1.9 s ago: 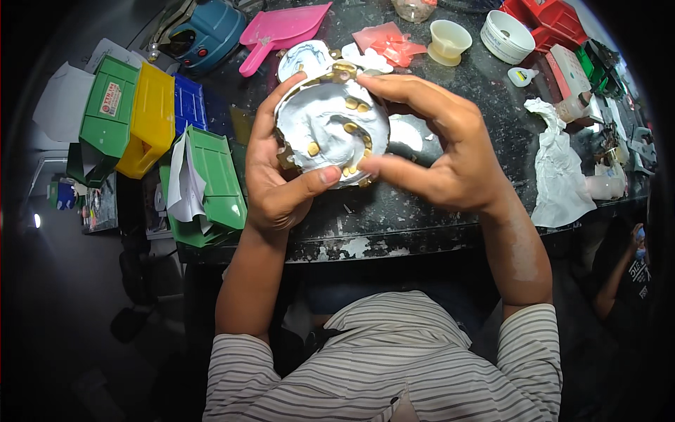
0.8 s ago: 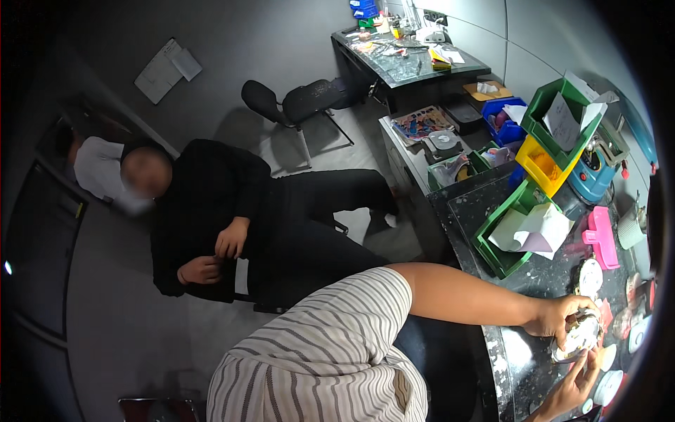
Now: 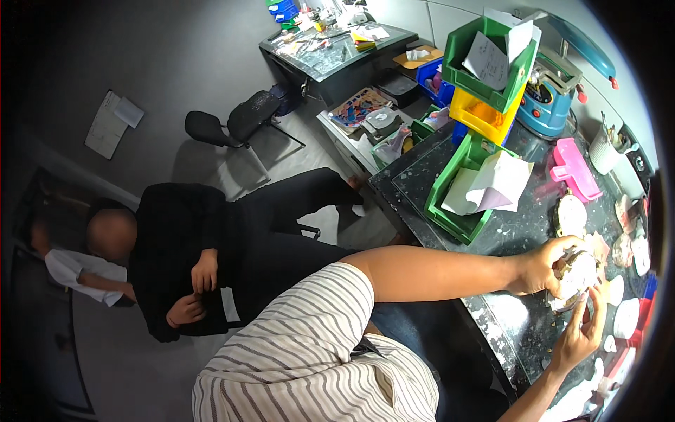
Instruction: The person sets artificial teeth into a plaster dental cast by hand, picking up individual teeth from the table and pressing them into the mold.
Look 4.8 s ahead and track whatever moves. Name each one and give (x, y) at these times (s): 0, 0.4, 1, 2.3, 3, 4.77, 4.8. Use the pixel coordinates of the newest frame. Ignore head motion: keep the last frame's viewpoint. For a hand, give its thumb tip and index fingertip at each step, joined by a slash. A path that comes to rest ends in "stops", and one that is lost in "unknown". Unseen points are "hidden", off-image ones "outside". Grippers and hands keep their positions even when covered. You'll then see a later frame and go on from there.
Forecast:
left hand: (557, 302)/(591, 252) (555, 308)/(589, 259) (557, 298)/(580, 251) (558, 298)/(580, 248) stops

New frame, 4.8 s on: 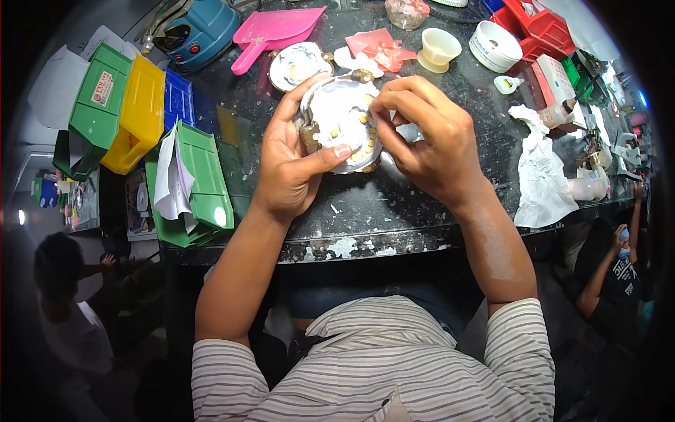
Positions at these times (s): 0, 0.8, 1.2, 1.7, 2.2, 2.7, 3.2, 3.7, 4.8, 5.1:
brass dental flask with white plaster mold: (341, 121) (337, 120) (335, 119) (335, 118) (330, 115) stops
small yellowish artificial tooth: hidden hidden hidden (444, 76) (417, 91) (426, 95) (432, 97) (429, 97) stops
right hand: (381, 117)/(384, 109) (388, 107)/(385, 96) (388, 109)/(390, 103) (451, 78)/(452, 77) (425, 93)/(429, 87) (432, 96)/(436, 90) (440, 100)/(444, 92) (438, 99)/(440, 92) (427, 100)/(428, 94) (434, 90)/(434, 89)

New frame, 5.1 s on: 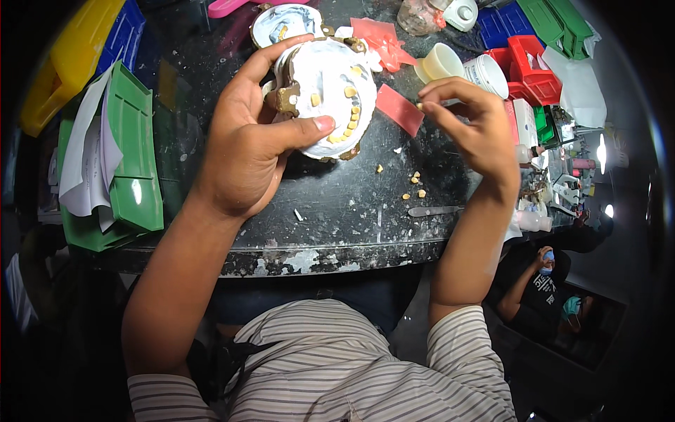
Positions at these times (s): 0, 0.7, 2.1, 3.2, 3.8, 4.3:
brass dental flask with white plaster mold: (328, 97) (331, 95) (337, 112) stops
small yellowish artificial tooth: (420, 105) (378, 86) (376, 104) (375, 98) stops
right hand: (431, 106)/(429, 104) (391, 90)/(396, 82) (383, 105)/(385, 75) (383, 94)/(379, 66) (382, 105)/(390, 63) (383, 103)/(389, 64)

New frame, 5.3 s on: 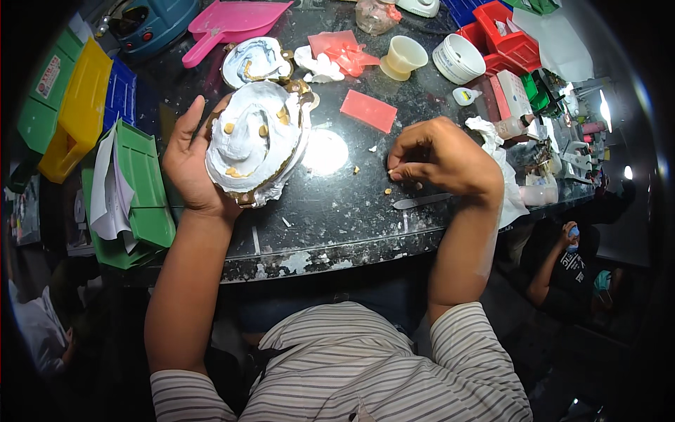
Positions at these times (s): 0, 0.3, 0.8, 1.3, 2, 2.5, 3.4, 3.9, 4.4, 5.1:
brass dental flask with white plaster mold: (256, 140) (257, 140) (261, 141) (261, 141) (261, 142) (262, 142) (281, 145) (295, 156) (289, 150) (288, 148)
small yellowish artificial tooth: (285, 120) (287, 121) (291, 124) (291, 125) (291, 127) (290, 127) (321, 137) (337, 160) (329, 148) (329, 146)
small yellowish artificial tooth: (390, 172) (385, 163) (403, 131) (419, 126) (441, 122) (442, 112) (438, 109) (429, 108) (431, 109) (433, 115)
left hand: (191, 110)/(228, 96) (193, 107)/(234, 93) (194, 106)/(237, 93) (195, 105)/(246, 93) (192, 105)/(249, 90) (193, 104)/(250, 89) (225, 98)/(280, 84) (246, 110)/(297, 93) (236, 106)/(286, 87) (233, 104)/(286, 83)
right hand: (403, 175)/(399, 164) (397, 167)/(394, 156) (407, 140)/(406, 129) (425, 129)/(413, 114) (444, 126)/(429, 107) (445, 112)/(430, 99) (449, 119)/(442, 97) (439, 115)/(432, 97) (438, 117)/(432, 98) (444, 121)/(442, 106)

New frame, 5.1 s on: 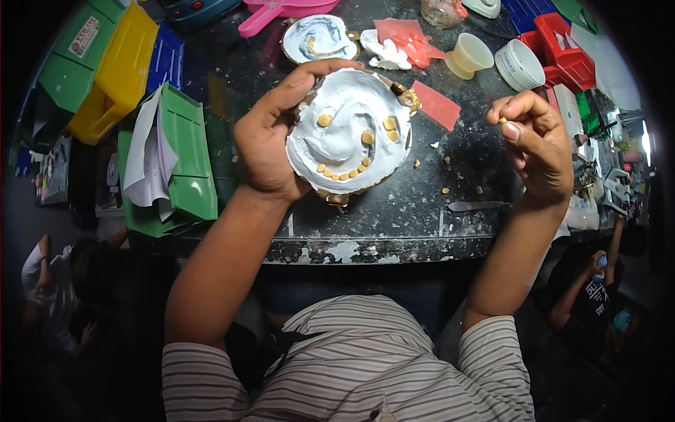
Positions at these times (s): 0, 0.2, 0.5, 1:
small yellowish artificial tooth: (503, 120) (499, 117) (494, 114) (489, 114)
left hand: (293, 79)/(351, 64) (280, 82)/(348, 62) (286, 77)/(347, 62) (281, 84)/(353, 65)
right hand: (506, 128)/(505, 112) (502, 124)/(499, 108) (497, 122)/(495, 104) (492, 121)/(489, 105)

